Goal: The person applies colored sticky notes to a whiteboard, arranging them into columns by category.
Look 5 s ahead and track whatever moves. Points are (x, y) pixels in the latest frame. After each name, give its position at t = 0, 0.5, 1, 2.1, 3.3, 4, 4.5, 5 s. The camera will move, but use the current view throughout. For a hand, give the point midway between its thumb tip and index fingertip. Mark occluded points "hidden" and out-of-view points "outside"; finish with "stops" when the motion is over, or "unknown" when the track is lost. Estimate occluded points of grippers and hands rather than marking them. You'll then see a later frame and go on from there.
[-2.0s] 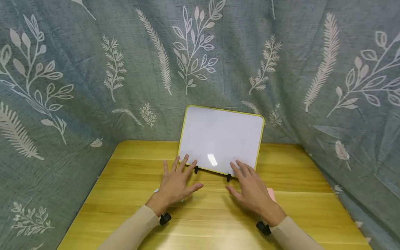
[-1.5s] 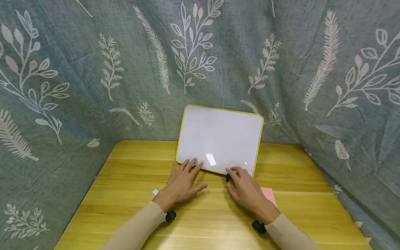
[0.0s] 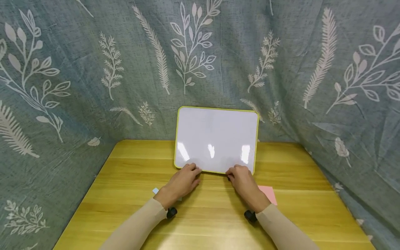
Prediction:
narrow blue sticky note pad: (156, 192) (156, 192) (156, 192) (161, 194) (184, 193) (191, 194) stops
narrow green sticky note pad: (181, 192) (181, 192) (181, 192) (181, 192) (193, 194) (201, 199) hidden hidden
left hand: (206, 174) (207, 177) (207, 178) (174, 192) (195, 192) (201, 193) (194, 193) (194, 193)
right hand: (231, 174) (233, 173) (233, 173) (233, 173) (206, 190) (202, 194) (197, 195) (195, 197)

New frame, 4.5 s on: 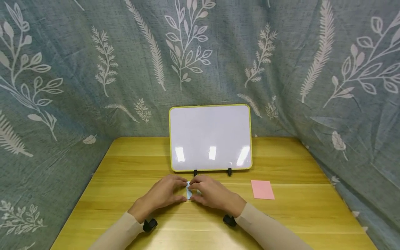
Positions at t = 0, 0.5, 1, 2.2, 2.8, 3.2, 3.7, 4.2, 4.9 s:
blue sticky note strip: hidden hidden hidden (189, 185) (190, 179) (191, 176) (195, 168) (197, 155) (190, 138)
left hand: (192, 189) (191, 189) (192, 189) (194, 188) (193, 188) (194, 187) (195, 187) (195, 188) (191, 170)
right hand: (194, 192) (193, 193) (193, 192) (196, 178) (196, 172) (198, 167) (201, 162) (204, 153) (198, 141)

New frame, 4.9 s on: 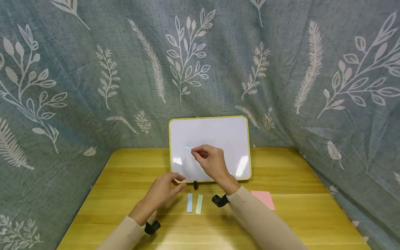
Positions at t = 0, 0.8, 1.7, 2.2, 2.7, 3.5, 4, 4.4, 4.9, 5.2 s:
blue sticky note strip: (189, 148) (185, 134) (181, 130) (183, 129) (183, 131) stops
left hand: (191, 180) (177, 129) (181, 121) (184, 121) (186, 122) (187, 121) (187, 120) (185, 121) (183, 127) (183, 134)
right hand: (197, 151) (191, 139) (187, 134) (189, 133) (188, 134) (187, 136) (188, 138) (189, 141) (195, 147) (199, 151)

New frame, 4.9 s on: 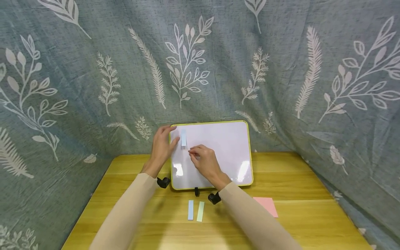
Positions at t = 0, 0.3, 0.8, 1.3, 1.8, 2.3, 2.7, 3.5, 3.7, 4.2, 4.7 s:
left hand: (183, 132) (184, 140) (189, 154) (194, 174) (194, 198) (193, 205) stops
right hand: (195, 152) (199, 156) (202, 163) (200, 174) (197, 194) (194, 207) (194, 211) (195, 211) (195, 214) (196, 210) (197, 207)

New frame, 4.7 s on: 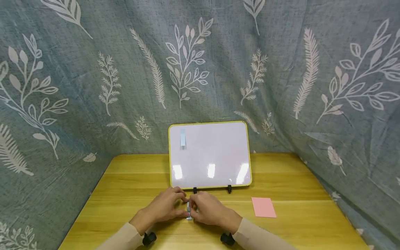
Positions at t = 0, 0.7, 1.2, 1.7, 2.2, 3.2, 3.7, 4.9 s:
blue sticky note strip: hidden (187, 206) (187, 203) (188, 199) (190, 194) (195, 169) (192, 161) (186, 158)
left hand: (193, 206) (193, 204) (194, 203) (193, 204) (193, 204) (195, 204) (195, 201) (179, 152)
right hand: (196, 207) (193, 201) (192, 197) (193, 192) (195, 186) (201, 168) (199, 164) (192, 160)

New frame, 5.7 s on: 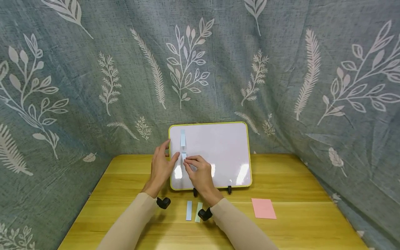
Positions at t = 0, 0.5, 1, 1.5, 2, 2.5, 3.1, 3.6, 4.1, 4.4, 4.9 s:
left hand: (180, 145) (180, 144) (180, 144) (182, 143) (182, 142) (183, 140) (181, 139) (179, 141) (179, 146) (179, 152) (180, 161)
right hand: (189, 160) (188, 160) (188, 160) (188, 161) (188, 162) (188, 163) (188, 163) (188, 166) (189, 171) (192, 177) (192, 180)

